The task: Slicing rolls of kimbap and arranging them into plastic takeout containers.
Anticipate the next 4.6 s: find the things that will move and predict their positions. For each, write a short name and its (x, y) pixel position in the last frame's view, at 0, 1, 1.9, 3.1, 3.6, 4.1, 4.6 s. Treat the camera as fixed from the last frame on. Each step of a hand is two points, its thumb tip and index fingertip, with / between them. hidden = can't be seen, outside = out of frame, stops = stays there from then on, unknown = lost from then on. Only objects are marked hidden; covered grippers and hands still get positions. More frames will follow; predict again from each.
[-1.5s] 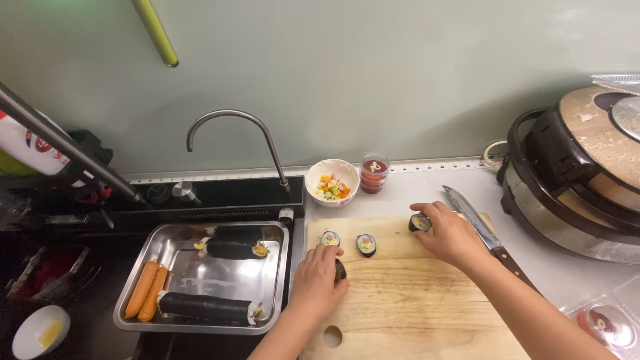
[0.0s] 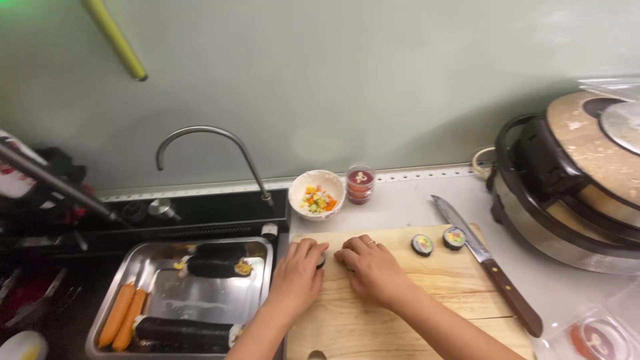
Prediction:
long kimbap roll: (187, 333) (187, 333) (187, 333) (187, 333) (165, 328) (175, 298) (310, 273)
kimbap slice: (319, 259) (403, 231) stops
kimbap slice: (349, 263) (435, 256) (452, 245) stops
clear plastic takeout container with sauce cup: (594, 335) (594, 335) outside hidden hidden hidden hidden
left hand: (319, 272)/(326, 246) (380, 270)/(370, 238) outside/(573, 326) (359, 279)/(365, 250) (206, 330)/(213, 297) (213, 313)/(214, 293) (331, 285)/(324, 259)
right hand: (352, 272)/(337, 256) (441, 245)/(442, 243) outside (490, 251)/(491, 235) (237, 314)/(233, 290) (236, 313)/(236, 292) (446, 253)/(461, 233)

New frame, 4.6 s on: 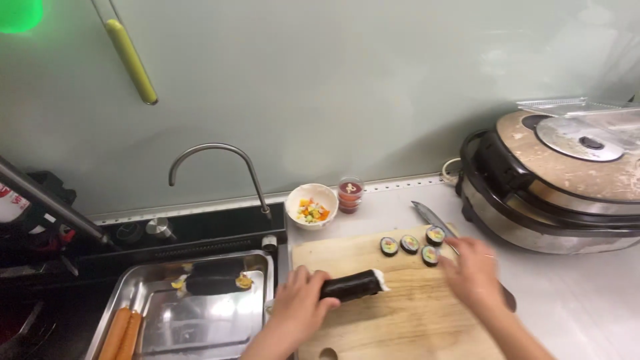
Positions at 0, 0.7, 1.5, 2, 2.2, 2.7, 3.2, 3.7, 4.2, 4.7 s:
kitchen knife with wooden handle: (450, 238) (450, 265) (416, 300) (414, 304) (399, 290) (411, 304) (447, 297) (447, 298) (410, 300) (398, 289)
long kimbap roll: (335, 290) (371, 304) (364, 300) (358, 298) (355, 301) (362, 302) (378, 319) (372, 301) (347, 295) (339, 293)
left hand: (336, 304)/(327, 279) (391, 301)/(382, 276) (385, 288)/(374, 269) (383, 286)/(372, 268) (385, 286)/(374, 271) (376, 307)/(353, 282) (354, 286)/(362, 257) (354, 315)/(358, 289) (385, 295)/(372, 262) (376, 284)/(367, 265)
right hand: (435, 262)/(446, 243) (467, 295)/(464, 289) (432, 333)/(442, 333) (426, 335)/(436, 336) (411, 318)/(421, 321) (428, 333)/(440, 335) (462, 328)/(467, 346) (458, 330)/(465, 348) (423, 332)/(436, 336) (408, 316)/(419, 316)

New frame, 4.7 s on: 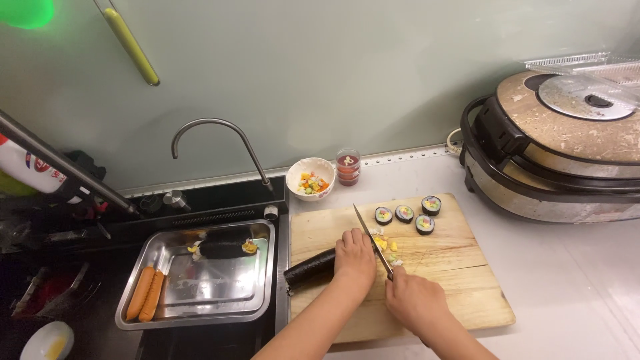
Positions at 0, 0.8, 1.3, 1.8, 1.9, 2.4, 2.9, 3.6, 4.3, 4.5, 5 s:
kitchen knife with wooden handle: (382, 259) (404, 291) (446, 275) (426, 285) (428, 286) (419, 279) (337, 183) (343, 182) (342, 188) (343, 189) (358, 193)
long kimbap roll: (328, 263) (329, 265) (318, 254) stops
bunch of kimbap filling scraps: (388, 248) (388, 248) (388, 248) (393, 254) (396, 254) (391, 243) (309, 175) (308, 181) stops
left hand: (365, 255)/(358, 238) (368, 266)/(351, 245) (372, 248)/(361, 211) (397, 281)/(380, 231) (396, 275)/(386, 236) (388, 250)/(383, 231) (306, 178)/(305, 162) (298, 177)/(304, 164) (297, 199)/(308, 170) (297, 201)/(311, 173) (298, 207)/(314, 175)
right hand: (390, 284)/(403, 284) (417, 322)/(431, 322) (466, 307)/(479, 312) (442, 316)/(453, 321) (440, 318)/(449, 323) (430, 309)/(433, 315) (349, 198)/(358, 208) (354, 196)/(362, 206) (352, 202)/(360, 212) (354, 204)/(362, 212) (370, 210)/(378, 216)

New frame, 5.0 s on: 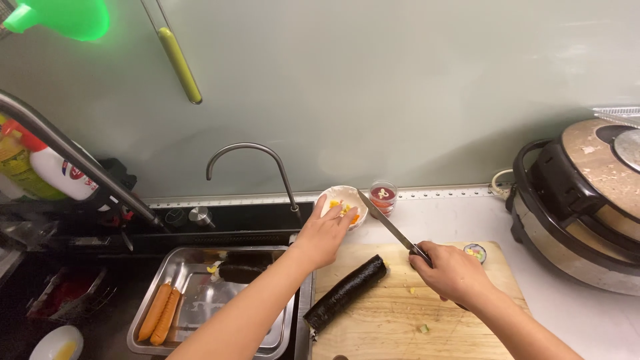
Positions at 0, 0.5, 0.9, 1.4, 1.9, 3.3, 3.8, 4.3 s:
kitchen knife with wooden handle: (399, 235) (424, 250) (468, 271) (474, 284) (459, 275) (456, 289) (505, 303) (451, 325)
long kimbap roll: (346, 293) (346, 293) (346, 293) (346, 293) (346, 293) (346, 293) (357, 296) (383, 305)
left hand: (330, 241)/(352, 209) (345, 264)/(363, 234) (411, 299)/(427, 286) (431, 336)/(448, 317) (351, 203)/(343, 202) (371, 252)/(359, 238) (387, 298)/(379, 273) (421, 319)/(412, 285)
right hand: (412, 257)/(420, 263) (435, 273)/(445, 284) (477, 301)/(482, 312) (484, 316)/(487, 324) (472, 304)/(475, 311) (466, 318)/(469, 323) (513, 337)/(502, 340) outside

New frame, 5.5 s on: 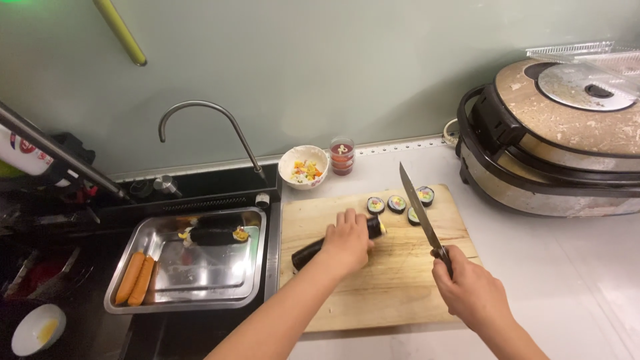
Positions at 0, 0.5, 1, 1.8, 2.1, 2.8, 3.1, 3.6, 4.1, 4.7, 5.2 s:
kitchen knife with wooden handle: (429, 231) (447, 222) (464, 227) (433, 236) (411, 237) (396, 240) (386, 230) (390, 236) (386, 237) (388, 237) (398, 246)
long kimbap roll: (338, 243) (357, 246) (357, 246) (346, 248) (341, 240) stops
kimbap slice: (375, 205) (379, 205) (390, 190) (420, 197) stops
left hand: (369, 245)/(360, 221) (376, 215)/(374, 183) (393, 202)/(394, 168) (385, 261)/(376, 221) (371, 243)/(363, 221) (367, 232)/(358, 214) (367, 231)/(359, 215) (369, 232)/(360, 216) (369, 232)/(359, 215) (366, 244)/(357, 214) (362, 238)/(355, 219)
right hand: (436, 261)/(441, 267) (453, 250)/(453, 251) (474, 257)/(475, 260) (446, 270)/(449, 267) (422, 269)/(426, 276) (410, 269)/(420, 268) (396, 253)/(408, 256) (403, 263)/(415, 265) (398, 258)/(410, 262) (406, 265)/(419, 264) (411, 272)/(426, 276)

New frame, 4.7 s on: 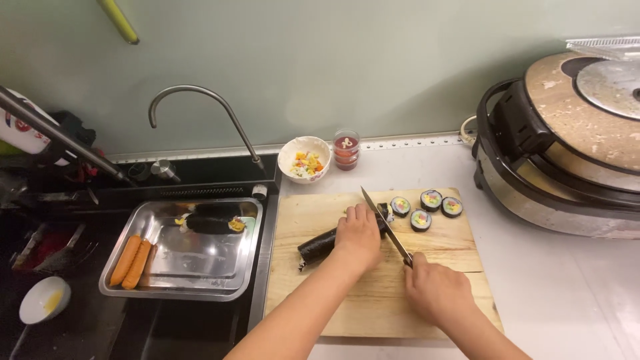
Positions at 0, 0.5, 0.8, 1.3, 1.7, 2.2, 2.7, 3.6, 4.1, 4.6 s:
kitchen knife with wooden handle: (395, 241) (404, 254) (391, 237) (393, 246) (393, 247) (410, 272) (398, 252) (394, 259) (390, 253) (407, 282)
right hand: (411, 274)/(426, 274) (416, 283)/(431, 289) (399, 262)/(414, 268) (401, 268)/(414, 270) (403, 271)/(416, 273) (423, 304)/(438, 306) (412, 286)/(428, 294) (403, 286)/(417, 290) (397, 278)/(411, 280) (420, 315)/(435, 315)

